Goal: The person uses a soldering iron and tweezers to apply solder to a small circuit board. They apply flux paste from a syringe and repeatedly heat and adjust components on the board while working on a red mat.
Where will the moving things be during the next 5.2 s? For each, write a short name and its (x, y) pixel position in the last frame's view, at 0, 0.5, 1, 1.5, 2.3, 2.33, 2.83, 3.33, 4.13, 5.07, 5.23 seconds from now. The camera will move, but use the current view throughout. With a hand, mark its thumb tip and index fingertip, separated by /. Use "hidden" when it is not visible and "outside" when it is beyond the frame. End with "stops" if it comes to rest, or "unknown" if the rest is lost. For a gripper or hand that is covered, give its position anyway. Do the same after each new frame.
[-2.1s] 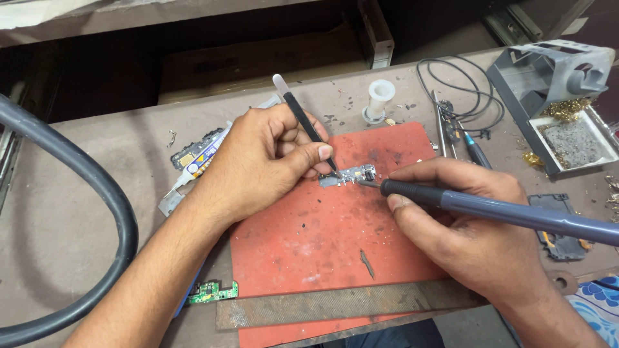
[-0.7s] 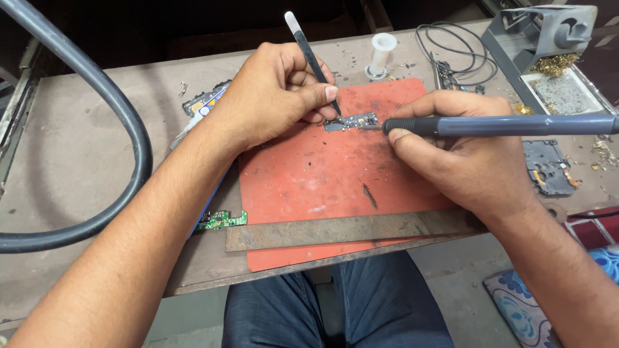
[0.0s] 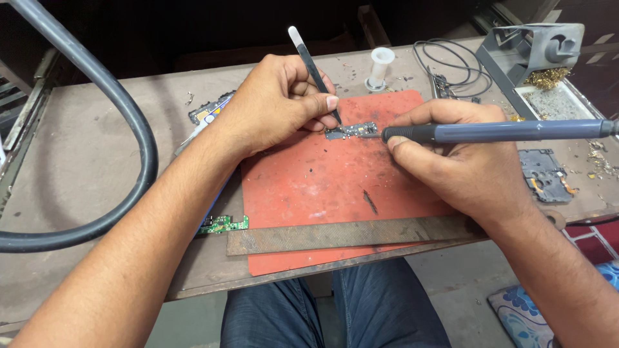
blue-grey soldering iron with black grip: (488, 131) (477, 133) (482, 132) (473, 137) (455, 141) (455, 141) (453, 140) (453, 140) (451, 140) stops

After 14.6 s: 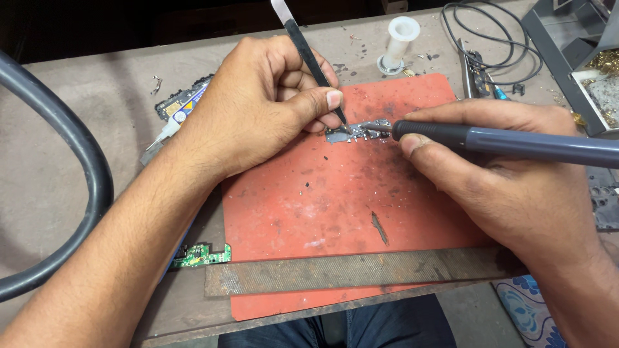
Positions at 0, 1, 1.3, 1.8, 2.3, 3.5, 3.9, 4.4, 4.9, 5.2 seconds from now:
blue-grey soldering iron with black grip: (496, 141) (510, 144) (499, 146) (496, 149) stops
right hand: (414, 140)/(413, 120) (421, 144)/(417, 124) (413, 151)/(416, 130) (412, 155)/(411, 132) stops

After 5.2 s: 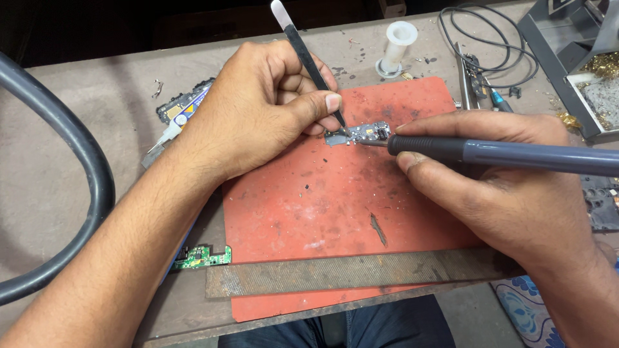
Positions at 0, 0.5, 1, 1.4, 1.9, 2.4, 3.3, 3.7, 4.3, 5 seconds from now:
blue-grey soldering iron with black grip: (493, 154) (499, 151) (491, 152) (494, 152) (493, 152) (506, 149) (503, 151) (504, 150) (506, 149) (501, 149)
right hand: (410, 160)/(407, 136) (414, 153)/(412, 129) (411, 157)/(407, 131) (412, 157)/(410, 130) (412, 156)/(411, 131) (420, 152)/(419, 136) stops

